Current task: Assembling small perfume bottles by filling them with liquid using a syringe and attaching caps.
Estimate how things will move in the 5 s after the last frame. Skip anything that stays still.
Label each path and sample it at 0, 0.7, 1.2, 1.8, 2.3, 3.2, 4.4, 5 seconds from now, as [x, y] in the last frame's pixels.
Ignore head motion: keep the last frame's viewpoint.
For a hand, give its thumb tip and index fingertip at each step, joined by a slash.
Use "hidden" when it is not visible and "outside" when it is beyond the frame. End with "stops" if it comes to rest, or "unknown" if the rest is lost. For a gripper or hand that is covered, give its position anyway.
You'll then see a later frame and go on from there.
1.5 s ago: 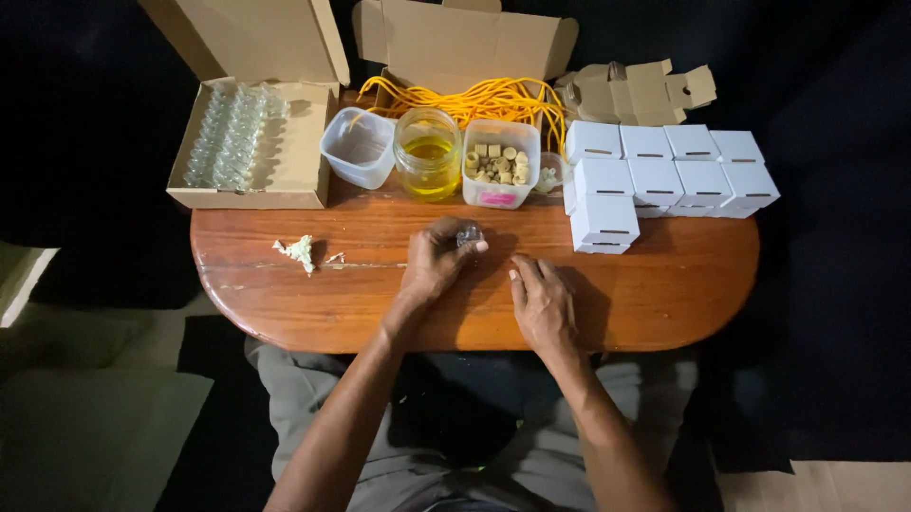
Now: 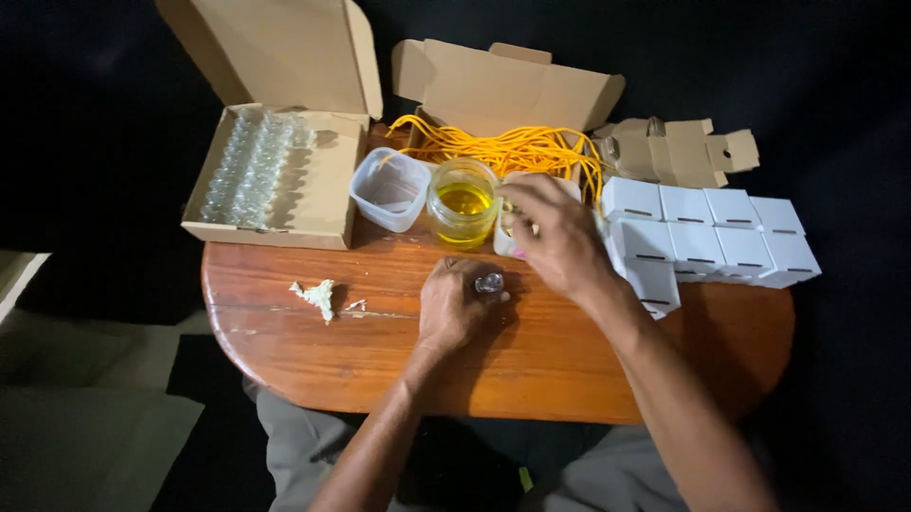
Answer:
plastic syringe: hidden hidden hidden hidden hidden [497, 169] [468, 165] [474, 177]
left hand: [505, 299]/[503, 277] [508, 297]/[501, 276] [502, 295]/[500, 276] [481, 289]/[479, 269] [482, 294]/[478, 276] [484, 178]/[475, 165] [480, 177]/[470, 163] [473, 195]/[467, 169]
right hand: [518, 214]/[492, 192] [514, 197]/[503, 180] [559, 187]/[531, 162] [385, 184]/[383, 195] [381, 177]/[381, 192] [507, 158]/[502, 162] [479, 156]/[475, 147] [491, 174]/[483, 165]

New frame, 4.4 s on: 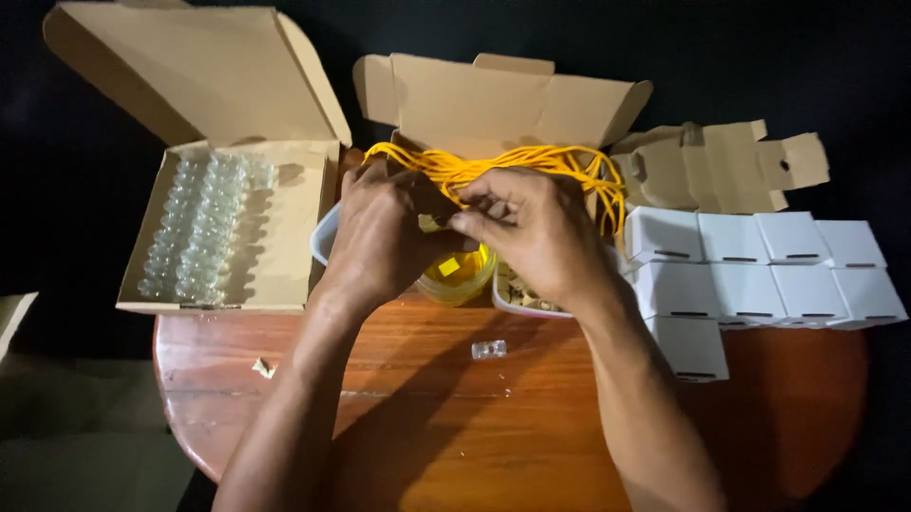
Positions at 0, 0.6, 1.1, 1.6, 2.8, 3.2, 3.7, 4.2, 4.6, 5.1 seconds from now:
small glass perfume bottle: [488, 348] [488, 348] [488, 348] [488, 348] [488, 348] [488, 348] [488, 348] [488, 348] [499, 378] [511, 418]
plastic syringe: [447, 223] [458, 230] [455, 236] [456, 240] [474, 215] [474, 202] [490, 193] [512, 188] [578, 328] [591, 369]
left hand: [465, 232]/[451, 214] [459, 249]/[449, 218] [469, 246]/[438, 204] [453, 244]/[430, 234] [472, 238]/[456, 223] [482, 225]/[473, 202] [464, 217]/[447, 198] [501, 378]/[479, 334] [512, 395]/[508, 372] [519, 436]/[513, 418]
right hand: [458, 217]/[453, 205] [478, 228]/[468, 216] [472, 233]/[477, 238] [476, 231]/[474, 233] [493, 178]/[497, 184] [471, 209]/[477, 140] [479, 200]/[472, 170] [506, 182]/[547, 105] [585, 312]/[619, 254] [585, 376]/[663, 336]

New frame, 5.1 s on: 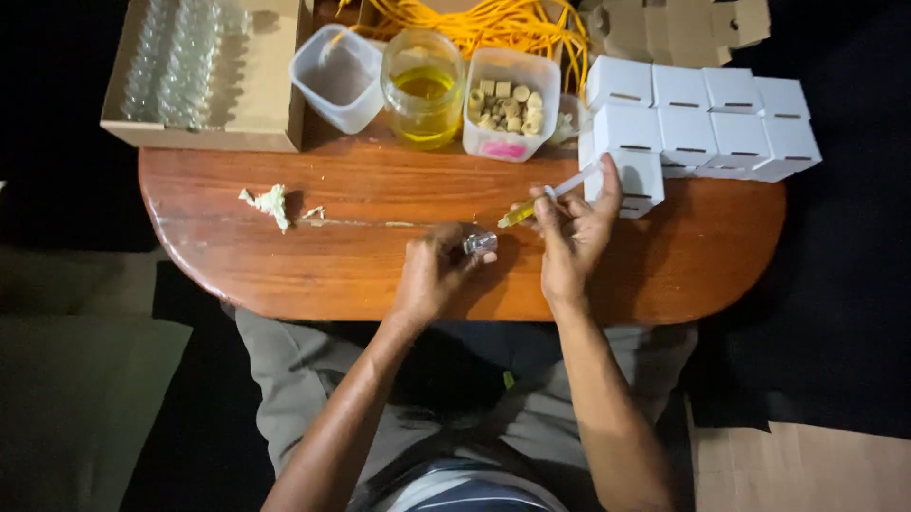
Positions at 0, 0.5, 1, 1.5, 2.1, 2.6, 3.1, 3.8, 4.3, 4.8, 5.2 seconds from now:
plastic syringe: [549, 196] [554, 209] [547, 210] [540, 207] [521, 201] [517, 199] stops
right hand: [544, 199]/[612, 164] [538, 215]/[633, 189] [538, 216]/[626, 182] [531, 211]/[607, 166] [518, 208]/[571, 149] [514, 202]/[567, 144] [514, 202]/[563, 144] [511, 204]/[558, 145] stops

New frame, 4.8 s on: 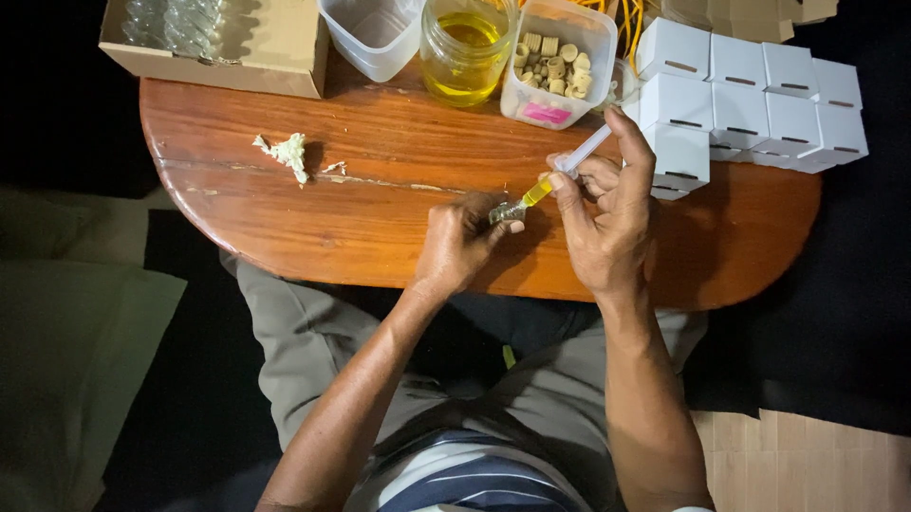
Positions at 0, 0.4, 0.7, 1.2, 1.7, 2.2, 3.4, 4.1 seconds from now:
right hand: [561, 175]/[621, 113] [562, 176]/[618, 115] [563, 174]/[616, 115] [561, 177]/[618, 118] [560, 174]/[611, 118] [562, 176]/[613, 121] [559, 177]/[605, 125] [559, 178]/[598, 128]

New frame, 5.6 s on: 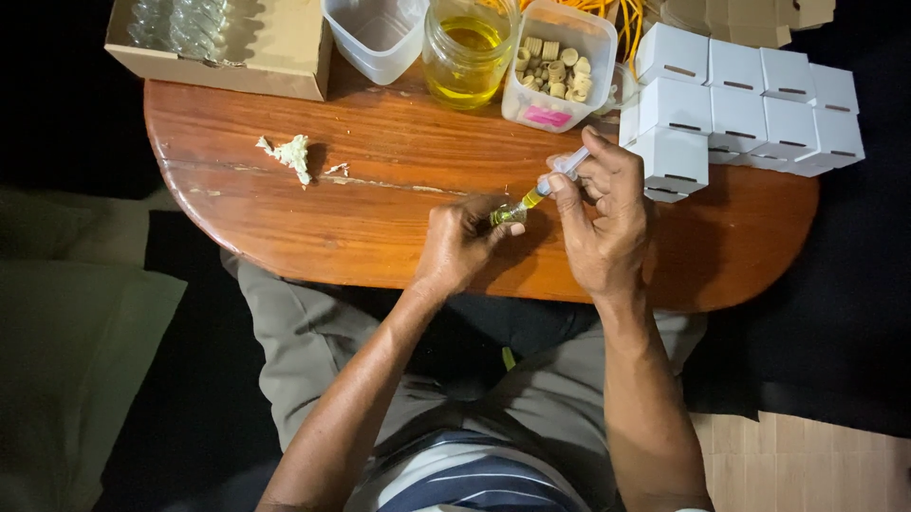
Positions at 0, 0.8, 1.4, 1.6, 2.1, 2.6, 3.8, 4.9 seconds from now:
small glass perfume bottle: [507, 215] [507, 215] [507, 214] [507, 213] [507, 214] [507, 214] [495, 168] [495, 168]
plastic syringe: [557, 175] [556, 177] [554, 177] [555, 178] [553, 180] [551, 183] [595, 80] outside
left hand: [522, 225]/[515, 204] [520, 226]/[516, 201] [523, 226]/[515, 204] [526, 226]/[515, 201] [525, 225]/[515, 201] [522, 226]/[514, 203] [480, 178]/[485, 142] [492, 23]/[478, 9]
right hand: [560, 178]/[591, 135] [561, 180]/[589, 138] [561, 179]/[588, 139] [561, 178]/[586, 138] [565, 179]/[587, 141] [563, 178]/[571, 152] [605, 81]/[620, 48] outside

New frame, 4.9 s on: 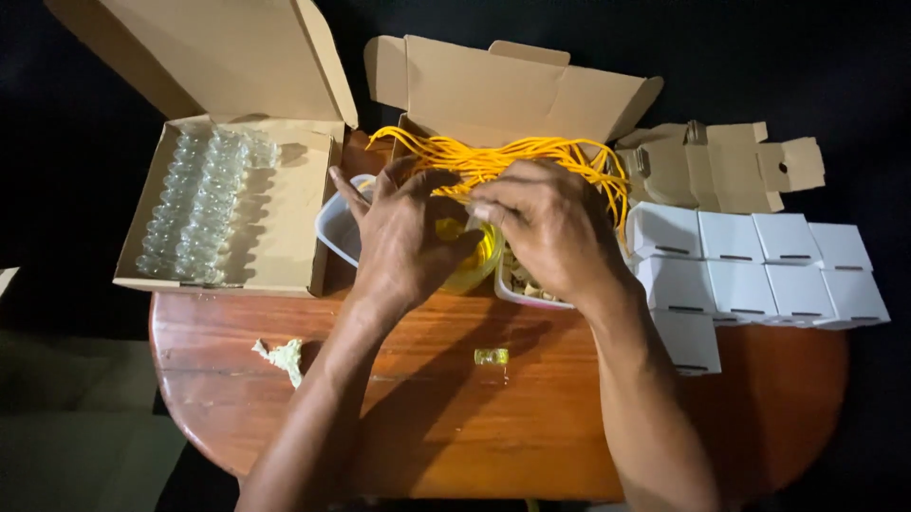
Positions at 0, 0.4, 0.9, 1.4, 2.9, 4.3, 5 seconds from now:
small glass perfume bottle: [491, 356] [491, 356] [491, 356] [491, 356] [491, 356] [529, 430] [528, 433]
plastic syringe: [467, 208] [461, 224] [463, 223] [490, 209] [512, 195] [577, 417] [568, 423]
left hand: [477, 237]/[463, 223] [432, 247]/[446, 199] [447, 243]/[446, 218] [449, 171]/[453, 200] [436, 279]/[419, 254] [545, 450]/[537, 421] [546, 456]/[535, 430]
right hand: [479, 201]/[470, 192] [479, 223]/[469, 229] [474, 211]/[480, 215] [503, 167]/[502, 170] [508, 199]/[518, 148] [584, 414]/[612, 374] [577, 420]/[599, 379]

